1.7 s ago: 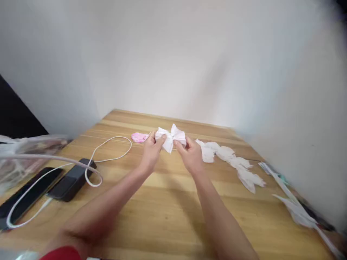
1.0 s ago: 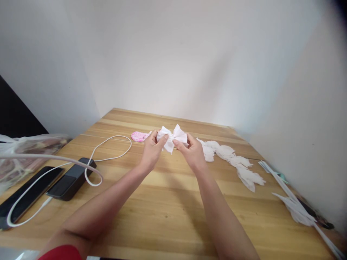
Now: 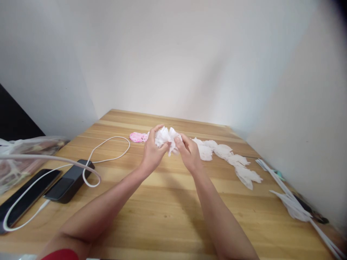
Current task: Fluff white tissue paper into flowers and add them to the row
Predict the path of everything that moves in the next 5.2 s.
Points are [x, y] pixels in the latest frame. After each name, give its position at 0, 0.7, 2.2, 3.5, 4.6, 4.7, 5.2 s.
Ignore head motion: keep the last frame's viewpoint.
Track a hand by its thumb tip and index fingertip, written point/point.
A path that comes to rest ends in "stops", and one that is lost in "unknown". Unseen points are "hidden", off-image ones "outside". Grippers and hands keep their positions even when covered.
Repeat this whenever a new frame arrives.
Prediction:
left hand: [167, 142]/[162, 126] [164, 138]/[160, 128] [164, 135]/[163, 129] [167, 139]/[161, 127] [163, 137]/[159, 126] [164, 138]/[160, 127] [157, 130]/[162, 127]
right hand: [175, 138]/[171, 139] [175, 139]/[177, 146] [174, 142]/[174, 129] [173, 140]/[177, 127] [170, 144]/[175, 126] [170, 144]/[175, 125] [178, 139]/[183, 124]

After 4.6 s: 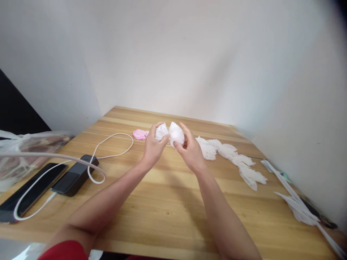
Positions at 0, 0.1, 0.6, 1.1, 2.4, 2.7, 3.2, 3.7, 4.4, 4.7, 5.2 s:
white tissue paper flower: [170, 133] [170, 134] [178, 137] [183, 135] [183, 136] [178, 136] [173, 138] [178, 138] [175, 140] [177, 138] [174, 136]
left hand: [168, 135]/[164, 124] [168, 135]/[164, 124] [162, 128]/[166, 125] [173, 133]/[174, 131] [174, 144]/[173, 124] [178, 142]/[172, 127] [170, 143]/[169, 124] [176, 139]/[174, 130] [171, 133]/[170, 140] [172, 136]/[169, 143] [167, 133]/[165, 139]
right hand: [175, 142]/[180, 124] [175, 142]/[180, 123] [183, 138]/[188, 122] [187, 136]/[192, 121] [189, 135]/[193, 121] [182, 139]/[183, 125] [174, 144]/[177, 125] [186, 140]/[183, 125] [185, 140]/[184, 124] [177, 141]/[185, 122] [179, 140]/[179, 134]

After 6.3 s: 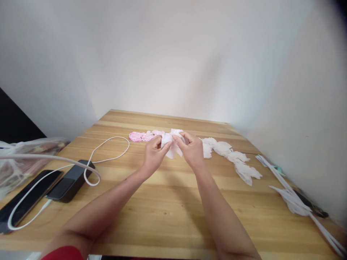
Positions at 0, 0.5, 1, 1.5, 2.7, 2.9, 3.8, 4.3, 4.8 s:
white tissue paper flower: [172, 142] [171, 141] [169, 135] [169, 135] [172, 134] [172, 132] [174, 132] [177, 131] [174, 133]
left hand: [171, 142]/[167, 147] [174, 143]/[171, 144] [168, 139]/[168, 146] [166, 136]/[168, 148] [168, 137]/[165, 142] [168, 136]/[167, 142] [169, 138]/[168, 141] [173, 138]/[172, 140] [169, 134]/[165, 134]
right hand: [175, 136]/[176, 141] [179, 133]/[180, 144] [172, 139]/[180, 146] [172, 138]/[175, 134] [176, 137]/[175, 138] [175, 138]/[176, 143] [177, 135]/[178, 143] [181, 134]/[186, 145] [179, 135]/[183, 145]

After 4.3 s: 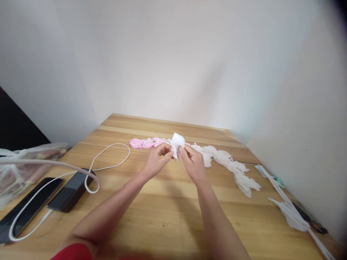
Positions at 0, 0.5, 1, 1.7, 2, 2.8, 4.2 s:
white tissue paper flower: [177, 144] [173, 146] [173, 150] [169, 150] [169, 148] [172, 145] [175, 142]
left hand: [173, 152]/[172, 154] [169, 148]/[165, 146] [172, 155]/[169, 156] [165, 146]/[164, 151] [164, 144]/[164, 149] [170, 148]/[170, 157] [171, 152]/[171, 152]
right hand: [181, 148]/[185, 158] [179, 149]/[182, 159] [174, 151]/[175, 154] [178, 149]/[174, 150] [171, 155]/[172, 149] [177, 151]/[178, 160] [178, 153]/[181, 162]

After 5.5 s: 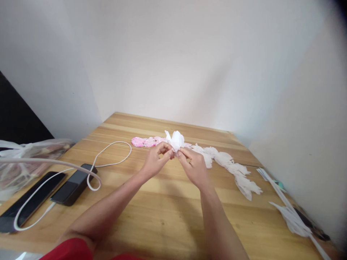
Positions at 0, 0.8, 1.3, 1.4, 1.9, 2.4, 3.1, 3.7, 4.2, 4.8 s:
white tissue paper flower: [176, 141] [175, 143] [179, 142] [180, 142] [172, 150] [170, 170] [173, 178] [165, 179] [164, 180] [163, 182]
left hand: [173, 151]/[171, 154] [167, 145]/[164, 149] [174, 154]/[169, 158] [174, 153]/[169, 157] [170, 154]/[167, 157] [163, 170]/[159, 173] [171, 185]/[165, 178] [161, 177]/[159, 179] [158, 179]/[156, 182] [160, 185]/[158, 189]
right hand: [179, 153]/[181, 161] [180, 151]/[180, 159] [179, 150]/[182, 155] [182, 148]/[188, 158] [174, 157]/[177, 165] [175, 173]/[176, 176] [176, 182]/[177, 183] [168, 178]/[169, 175] [170, 176]/[170, 182] [162, 184]/[165, 180]

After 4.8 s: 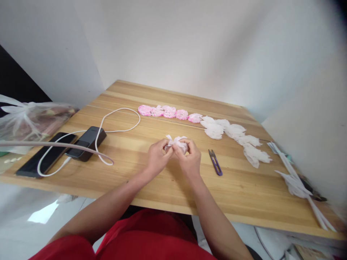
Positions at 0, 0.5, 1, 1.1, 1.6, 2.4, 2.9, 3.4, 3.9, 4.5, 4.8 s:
white tissue paper flower: [177, 144] [176, 148] [175, 145] [174, 143] [187, 143] [173, 142] [176, 141] [176, 149] [178, 145] [175, 149] [172, 149]
left hand: [173, 147]/[171, 150] [174, 144]/[170, 147] [171, 141]/[169, 142] [170, 140]/[168, 140] [165, 135]/[167, 131] [173, 149]/[171, 150] [178, 149]/[174, 150] [172, 155]/[169, 158] [174, 152]/[168, 157] [172, 152]/[168, 157] [172, 148]/[167, 155]
right hand: [175, 146]/[178, 143] [180, 144]/[180, 148] [189, 141]/[178, 142] [184, 144]/[177, 139] [184, 144]/[187, 133] [191, 135]/[191, 124] [173, 155]/[171, 148] unknown

